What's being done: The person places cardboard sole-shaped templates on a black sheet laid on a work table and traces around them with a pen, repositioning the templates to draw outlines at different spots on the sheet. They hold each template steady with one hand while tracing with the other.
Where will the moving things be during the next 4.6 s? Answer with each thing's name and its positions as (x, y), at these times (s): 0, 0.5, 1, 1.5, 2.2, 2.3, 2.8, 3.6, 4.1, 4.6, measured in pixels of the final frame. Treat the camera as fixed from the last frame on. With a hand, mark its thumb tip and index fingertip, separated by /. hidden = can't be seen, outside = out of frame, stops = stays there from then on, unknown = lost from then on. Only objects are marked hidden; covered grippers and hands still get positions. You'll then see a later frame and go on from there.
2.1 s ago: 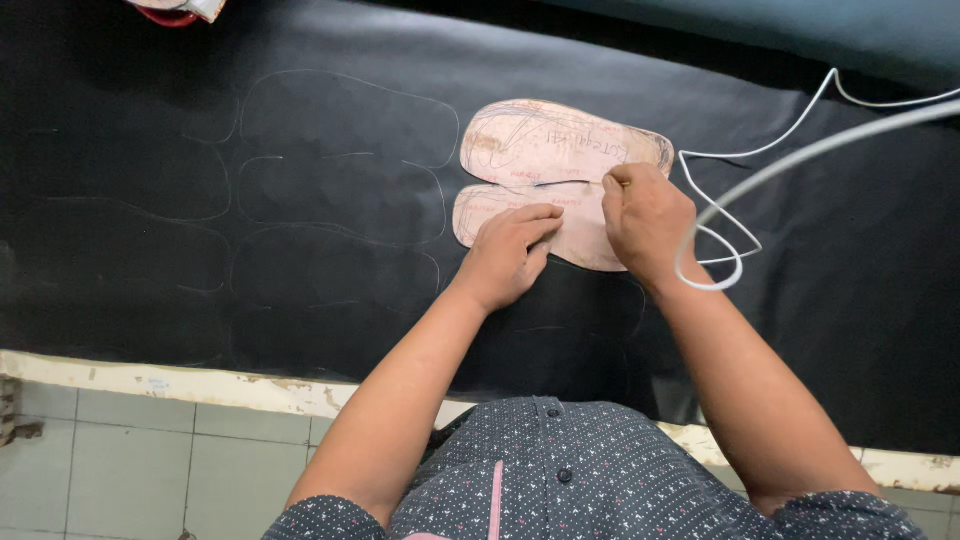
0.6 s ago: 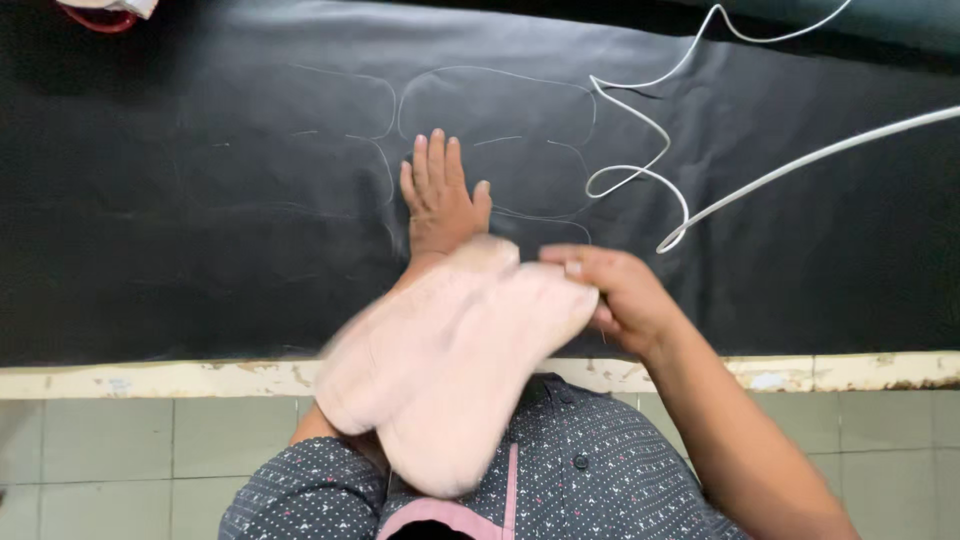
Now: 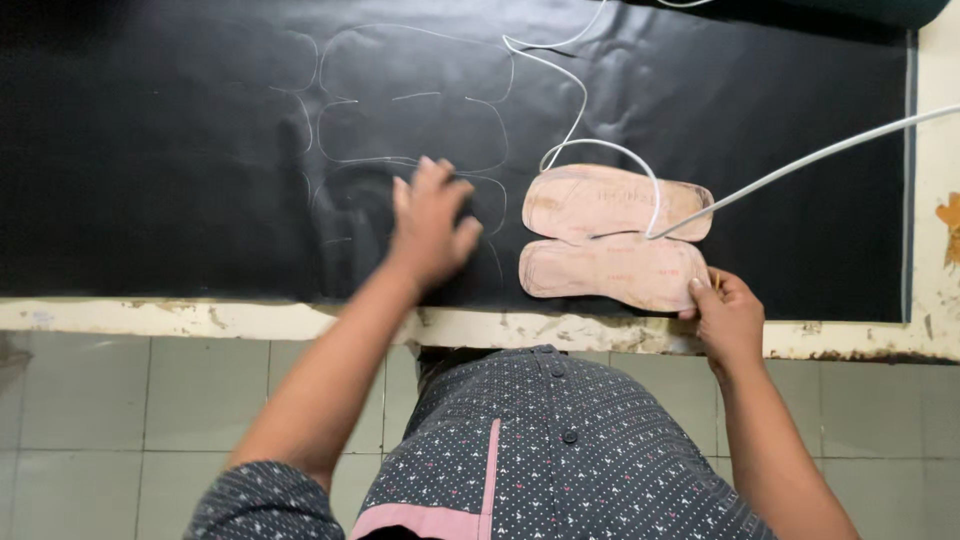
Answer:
joined pair of cardboard sole templates: (615, 237) (593, 232) stops
thin gold pen: (715, 279) (690, 279) (692, 282) (692, 281) (687, 277) (688, 277) (688, 279) hidden hidden hidden
left hand: (472, 229)/(464, 191) (496, 289)/(501, 251) (501, 286)/(504, 251) (499, 285)/(502, 253) (495, 285)/(499, 250) (495, 282)/(499, 249) (495, 280)/(499, 246) (557, 321)/(559, 296) (518, 293)/(518, 255) (569, 329)/(581, 283)
right hand: (692, 283)/(690, 274) (663, 281)/(673, 266) (664, 284)/(678, 277) (664, 283)/(678, 279) (661, 282)/(673, 281) (661, 281)/(674, 280) (659, 280)/(672, 280) (528, 252)/(528, 246) (674, 271)/(685, 259) (631, 265)/(631, 259)

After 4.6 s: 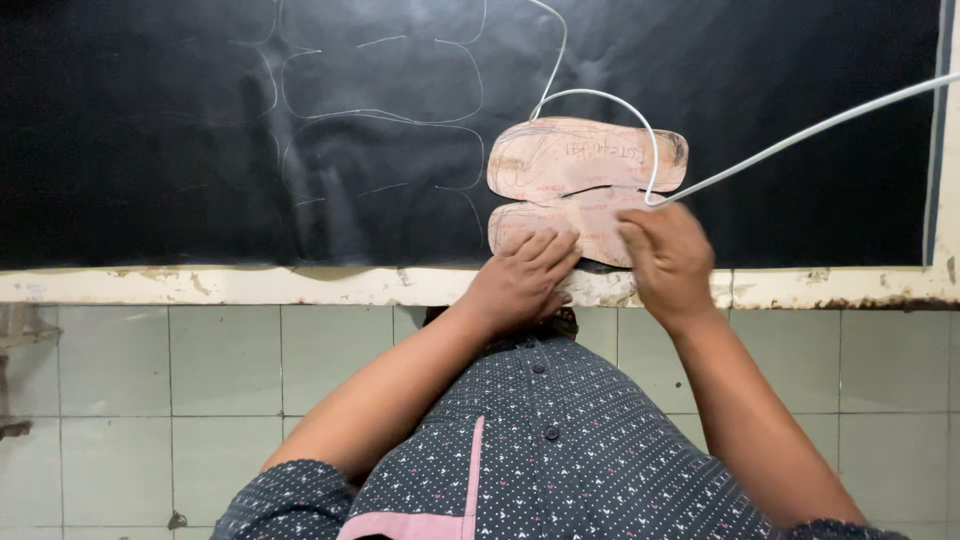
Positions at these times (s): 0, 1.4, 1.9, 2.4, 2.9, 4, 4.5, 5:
joined pair of cardboard sole templates: (585, 191) (602, 178) (585, 193) (587, 192) (584, 190) (588, 189) (579, 190) (578, 186)
thin gold pen: hidden (489, 146) (644, 107) (691, 183) (687, 229) hidden (615, 203) (611, 187)
left hand: (562, 299)/(574, 250) (565, 309)/(581, 245) (562, 306)/(578, 243) (553, 303)/(576, 244) (557, 292)/(574, 245) (575, 189)/(573, 227) (542, 268)/(562, 246) (540, 265)/(561, 241)
right hand: (625, 229)/(626, 222) (489, 150)/(495, 145) (642, 114)/(646, 115) (689, 179)/(694, 178) (697, 226)/(700, 229) (504, 270)/(495, 256) (609, 201)/(605, 199) (599, 187)/(604, 182)

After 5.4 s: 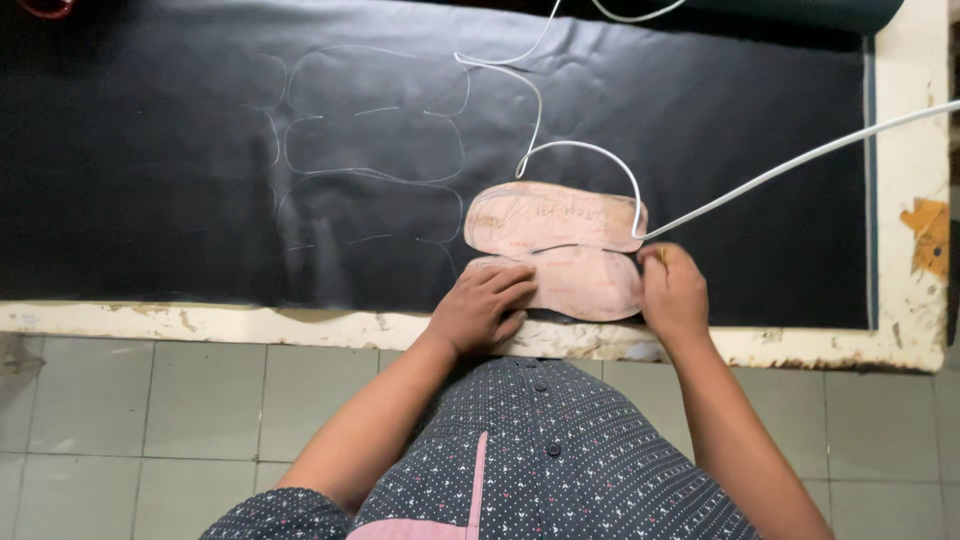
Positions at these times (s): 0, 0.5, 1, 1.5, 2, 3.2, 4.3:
joined pair of cardboard sole templates: (555, 249) (492, 258) (498, 103) (490, 99) (493, 103) (489, 99) (482, 92)
thin gold pen: (655, 252) (622, 189) (591, 129) (593, 145) (596, 151) hidden (398, 94)
left hand: (521, 316)/(532, 288) (462, 314)/(461, 269) (412, 208)/(399, 171) (409, 158)/(402, 127) (412, 160)/(406, 131) (481, 188)/(486, 157) (480, 205)/(477, 159)
right hand: (652, 258)/(641, 257) (563, 306)/(563, 314) (572, 133)/(572, 137) (568, 147)/(575, 141) (570, 149)/(579, 143) (544, 141)/(554, 130) (400, 97)/(401, 98)

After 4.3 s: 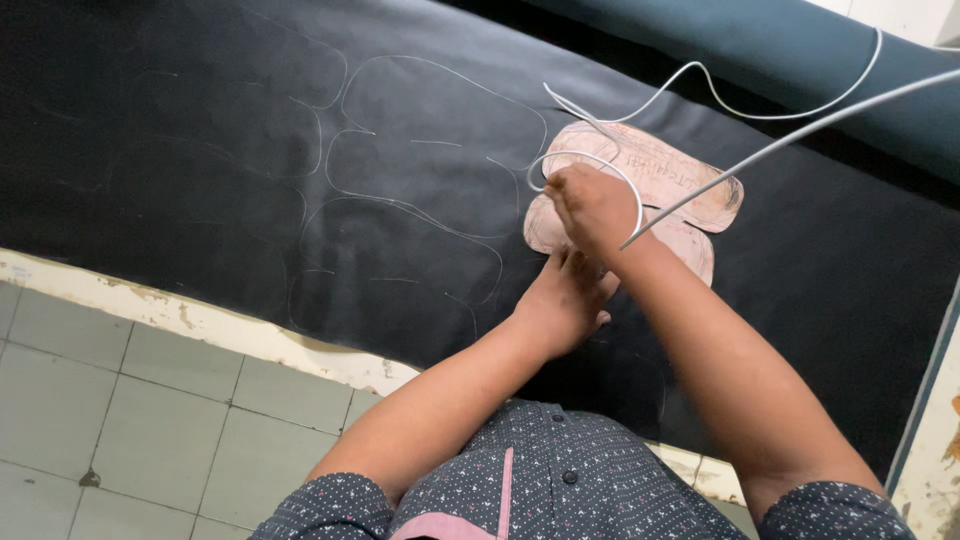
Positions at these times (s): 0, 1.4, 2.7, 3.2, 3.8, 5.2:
joined pair of cardboard sole templates: (642, 202) (668, 219) (646, 206) (636, 213) (637, 207) (641, 219)
thin gold pen: (550, 185) hidden hidden (586, 112) (624, 118) (712, 313)
left hand: (603, 323)/(613, 272) (625, 328)/(650, 273) (604, 313)/(625, 267) (602, 316)/(626, 264) (599, 321)/(624, 267) (621, 284)/(617, 269)

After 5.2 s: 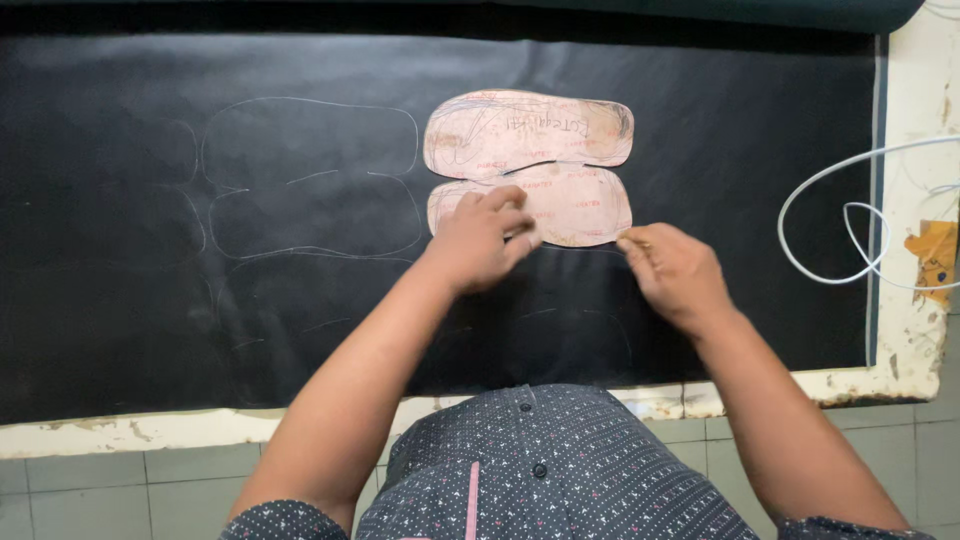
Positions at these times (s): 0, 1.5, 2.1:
thin gold pen: (633, 240) (545, 160) (649, 221)
left hand: (532, 244)/(528, 227) (497, 239)/(508, 219) (510, 258)/(513, 228)
right hand: (620, 245)/(623, 238) (537, 159)/(539, 155) (633, 227)/(636, 217)

